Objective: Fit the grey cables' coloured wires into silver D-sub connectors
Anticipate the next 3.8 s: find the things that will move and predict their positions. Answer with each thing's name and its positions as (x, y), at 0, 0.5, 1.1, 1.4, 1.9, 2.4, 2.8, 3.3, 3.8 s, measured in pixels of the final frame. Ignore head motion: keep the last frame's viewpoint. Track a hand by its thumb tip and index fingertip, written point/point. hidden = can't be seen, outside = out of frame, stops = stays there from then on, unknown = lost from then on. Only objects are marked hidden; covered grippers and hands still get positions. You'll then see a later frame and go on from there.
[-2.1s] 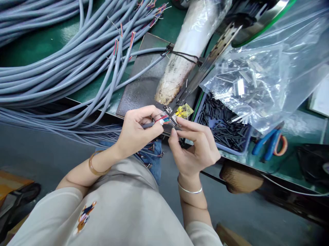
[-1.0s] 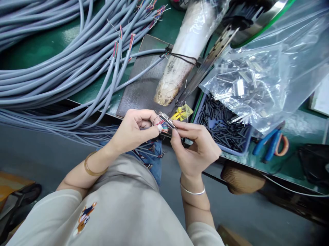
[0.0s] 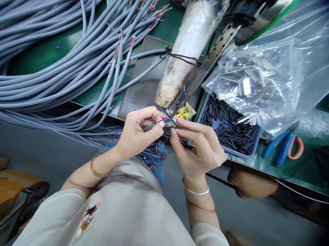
silver D-sub connector: (171, 118) (172, 126) (171, 120) (172, 119) (169, 126) (168, 121) stops
grey cable with coloured wires: (154, 122) (155, 128) (153, 122) (154, 121) (154, 129) (152, 126) stops
thin silver solder wire: (292, 191) (294, 195) (296, 200) (291, 192) (294, 200) (300, 204) (299, 198) stops
left hand: (168, 125)/(159, 128) (167, 131)/(159, 133) (165, 128)/(157, 130) (166, 125)/(157, 127) (166, 133)/(158, 135) (163, 128)/(158, 131) (161, 127)/(156, 129) (165, 127)/(157, 130) (164, 128)/(157, 129)
right hand: (173, 130)/(173, 132) (183, 138)/(185, 134) (175, 134)/(177, 135) (173, 132)/(175, 136) (176, 134)/(177, 136) (172, 132)/(171, 134) (172, 132)/(174, 136) stops

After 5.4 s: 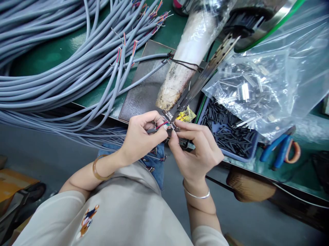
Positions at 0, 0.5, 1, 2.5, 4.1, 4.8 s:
grey cable with coloured wires: (153, 129) (153, 126) (154, 128) (155, 121) (154, 127) (154, 122)
thin silver solder wire: (292, 195) (293, 195) (301, 207) (297, 196) hidden (304, 202)
left hand: (166, 130)/(159, 133) (169, 128)/(160, 130) (175, 134)/(159, 132) (177, 126)/(162, 124) (176, 134)/(160, 133) (171, 127)/(161, 127)

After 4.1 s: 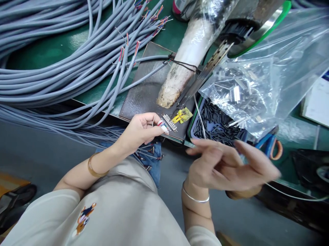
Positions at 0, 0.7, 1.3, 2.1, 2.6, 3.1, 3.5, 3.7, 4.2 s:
silver D-sub connector: (169, 123) (167, 117) (169, 116) (167, 126) (170, 141) (170, 132) (171, 134) (167, 131) (167, 122)
grey cable with coloured wires: (154, 124) (155, 119) (155, 116) (153, 133) (152, 146) (153, 137) (153, 138) (151, 138) (150, 131)
thin silver solder wire: hidden (285, 187) (283, 182) (279, 188) (278, 200) (273, 210) (272, 206) (271, 205) (277, 198)
left hand: (175, 131)/(161, 130) (170, 124)/(161, 125) (176, 122)/(162, 121) (165, 135)/(159, 136) (165, 153)/(162, 148) (160, 146)/(160, 139) (160, 149)/(161, 139) (160, 147)/(159, 136) (164, 129)/(157, 130)

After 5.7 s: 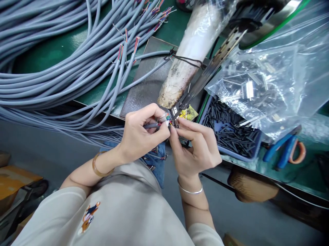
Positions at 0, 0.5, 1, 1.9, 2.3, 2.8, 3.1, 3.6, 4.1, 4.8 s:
silver D-sub connector: (174, 116) (172, 122) (169, 125) (172, 118) (174, 118) (173, 140) (169, 156) (176, 146) (178, 148) (176, 150)
grey cable with coloured wires: (153, 125) (153, 127) (151, 130) (152, 126) (153, 125) (157, 141) (154, 152) (157, 143) (158, 145) (157, 148)
thin silver solder wire: (296, 195) (298, 195) (299, 197) (301, 201) (303, 202) (307, 211) (308, 216) (310, 233) (301, 235) (291, 229)
small black heat-shrink sleeve: hidden hidden hidden hidden hidden hidden hidden (239, 135) (172, 141) (164, 143)
left hand: (165, 125)/(161, 127) (164, 130)/(160, 129) (161, 131)/(157, 131) (165, 126)/(160, 125) (166, 125)/(161, 126) (162, 145)/(160, 144) (160, 158)/(157, 154) (166, 150)/(162, 143) (170, 151)/(166, 148) (170, 158)/(163, 142)
right hand: (171, 128)/(173, 131) (174, 134)/(176, 134) unknown

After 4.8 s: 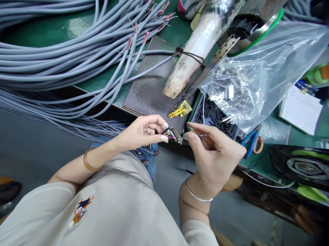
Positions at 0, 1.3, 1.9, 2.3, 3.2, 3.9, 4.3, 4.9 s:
silver D-sub connector: (177, 136) (170, 115) (172, 108) stops
grey cable with coloured wires: (159, 135) (156, 119) (158, 112) (159, 109) (157, 112) stops
thin silver solder wire: (265, 184) (263, 178) (268, 172) (267, 169) (267, 168) (268, 165) stops
left hand: (173, 143)/(165, 131) (171, 123)/(159, 121) (171, 114)/(162, 113) (173, 113)/(163, 111) (170, 115)/(163, 113) (170, 116)/(164, 112) (171, 113)/(164, 112) (172, 118)/(165, 116)
right hand: (182, 131)/(184, 124) (186, 131)/(189, 128) (175, 124)/(178, 129) (178, 120)/(178, 123) (175, 120)/(177, 125) (174, 119)/(177, 124) (174, 117)/(176, 120) (174, 120)/(176, 124)

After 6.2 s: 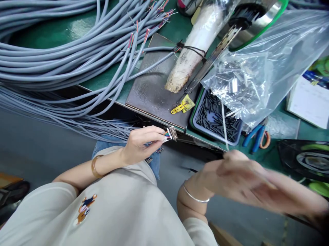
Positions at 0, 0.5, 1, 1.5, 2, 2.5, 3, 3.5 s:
grey cable with coloured wires: hidden hidden outside (161, 112) (165, 128) (163, 123) (162, 124) (164, 127)
thin silver solder wire: hidden (204, 120) (235, 142) (288, 193) (286, 185) (282, 181) (277, 178) (276, 176)
left hand: (164, 140)/(164, 143) (148, 119)/(145, 117) outside (162, 125)/(165, 122) (171, 136)/(168, 129) (177, 127)/(166, 129) (177, 127)/(166, 132) (175, 133)/(166, 135)

